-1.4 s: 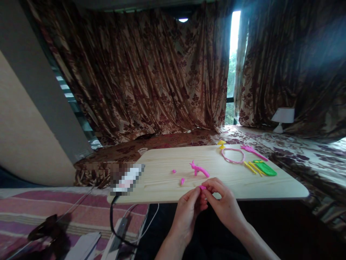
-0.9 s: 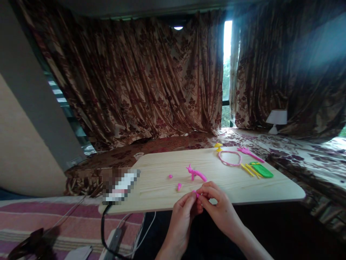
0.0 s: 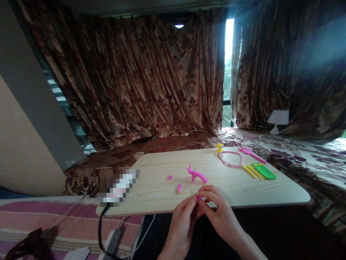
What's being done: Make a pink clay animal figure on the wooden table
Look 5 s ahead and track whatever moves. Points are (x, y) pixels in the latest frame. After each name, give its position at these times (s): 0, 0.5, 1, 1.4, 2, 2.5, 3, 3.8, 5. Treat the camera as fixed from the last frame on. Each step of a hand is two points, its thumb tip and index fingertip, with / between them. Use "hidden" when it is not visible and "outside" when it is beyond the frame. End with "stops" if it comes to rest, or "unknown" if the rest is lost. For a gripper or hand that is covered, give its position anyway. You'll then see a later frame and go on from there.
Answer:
left hand: (198, 197)/(201, 195) (196, 197)/(199, 196) (197, 199)/(199, 196) (195, 199)/(196, 198) (195, 199)/(195, 195) (196, 198)/(194, 195) (197, 198)/(200, 195) (181, 189)/(199, 182) (196, 199)/(197, 196)
right hand: (201, 200)/(196, 197) (201, 200)/(197, 200) (201, 200)/(195, 195) (201, 202)/(196, 202) (202, 197)/(196, 198) (201, 196)/(199, 203) (200, 196)/(199, 201) (187, 196)/(184, 175) (194, 176)/(188, 171)

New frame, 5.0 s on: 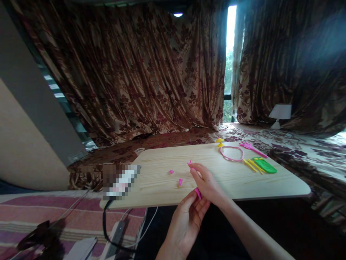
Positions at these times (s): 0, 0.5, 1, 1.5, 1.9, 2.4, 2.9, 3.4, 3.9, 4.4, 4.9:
small pink clay piece: (198, 194) (197, 195) (198, 191) (198, 192) (197, 193) (199, 193) (199, 193) (198, 195) (199, 194) (188, 190) (168, 183)
left hand: (197, 193)/(198, 190) (197, 193)/(199, 194) (194, 193)/(196, 191) (195, 192)/(198, 195) (193, 192)/(197, 198) (195, 193)/(195, 192) (196, 192)/(201, 194) (195, 191)/(200, 201) (195, 192)/(201, 202) (187, 188)/(190, 190) (173, 181)/(173, 179)
right hand: (194, 170)/(189, 166) (200, 195)/(191, 193) (202, 191)/(199, 189) (200, 193)/(197, 192) (199, 194)/(197, 193) (199, 199)/(194, 189) (200, 196)/(195, 192) (201, 196)/(196, 199) (201, 195)/(197, 199) (200, 199)/(193, 189) (205, 196)/(198, 193)

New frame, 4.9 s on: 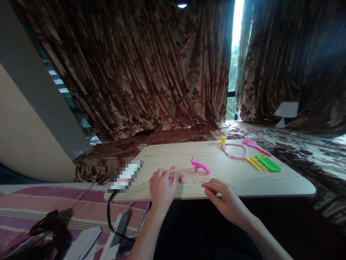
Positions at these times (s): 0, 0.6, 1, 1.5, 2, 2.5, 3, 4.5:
small pink clay piece: (182, 178) (201, 191) (202, 192) (204, 192) (202, 190) (201, 192) (203, 188) (198, 192)
left hand: (176, 176)/(175, 174) (200, 195)/(202, 193) (202, 195)/(204, 191) (201, 193)/(205, 191) (200, 189)/(207, 194) (200, 190)/(206, 187) (199, 190)/(202, 190) (196, 188)/(198, 190)
right hand: (207, 191)/(200, 188) (207, 192)/(200, 190) (207, 195)/(201, 192) (209, 195)/(203, 194) (206, 192)/(202, 197) (206, 195)/(197, 194) (205, 192)/(200, 191) (203, 199)/(196, 191)

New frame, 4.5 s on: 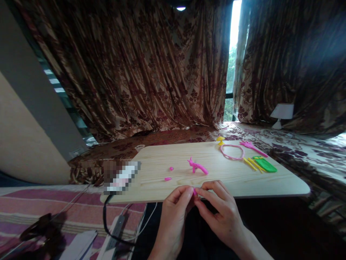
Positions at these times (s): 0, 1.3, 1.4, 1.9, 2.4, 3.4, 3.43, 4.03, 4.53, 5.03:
small pink clay piece: (195, 194) (199, 191) (199, 191) (199, 194) (199, 195) (202, 197) (202, 197) (199, 192) (198, 195) hidden
left hand: (193, 189)/(195, 191) (197, 191)/(202, 192) (196, 191)/(203, 192) (195, 191)/(203, 194) (198, 194)/(204, 193) (200, 194)/(206, 195) (199, 194)/(205, 194) (197, 190)/(203, 190) (197, 192)/(200, 192) (182, 185)/(201, 179)
right hand: (200, 201)/(194, 192) (201, 195)/(196, 191) (202, 194)/(196, 192) (203, 195)/(195, 195) (202, 202)/(192, 191) (204, 195)/(199, 198) (204, 196)/(198, 197) (202, 196)/(195, 194) (204, 194)/(195, 191) (188, 200)/(182, 179)

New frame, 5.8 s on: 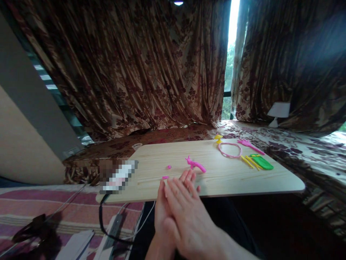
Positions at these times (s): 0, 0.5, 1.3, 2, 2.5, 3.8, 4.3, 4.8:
small pink clay piece: hidden hidden (190, 197) (199, 192) (200, 192) (200, 196) stops
right hand: (168, 214)/(165, 183) (163, 222)/(162, 187) (196, 188)/(189, 186) (199, 196)/(191, 193) (200, 195)/(196, 197) (199, 201)/(193, 198) (200, 202)/(193, 193) (200, 199)/(194, 203)

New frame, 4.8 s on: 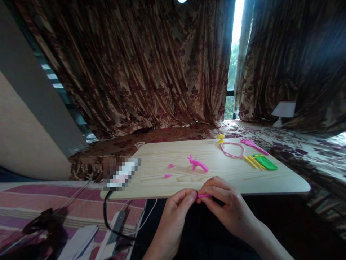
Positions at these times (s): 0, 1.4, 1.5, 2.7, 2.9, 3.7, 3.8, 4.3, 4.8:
left hand: (196, 191)/(202, 200) (198, 193)/(201, 192) (196, 192)/(200, 191) (200, 198)/(201, 191) (201, 199)/(204, 196) (199, 197)/(201, 196) (200, 197)/(203, 198) (202, 200)/(206, 201) (196, 194)/(198, 212)
right hand: (204, 198)/(198, 201) (206, 194)/(202, 195) (205, 195)/(200, 196) (206, 198)/(199, 196) (207, 199)/(200, 197) (207, 195)/(202, 200) (207, 196)/(201, 198) (207, 201)/(198, 197) (204, 202)/(197, 202)

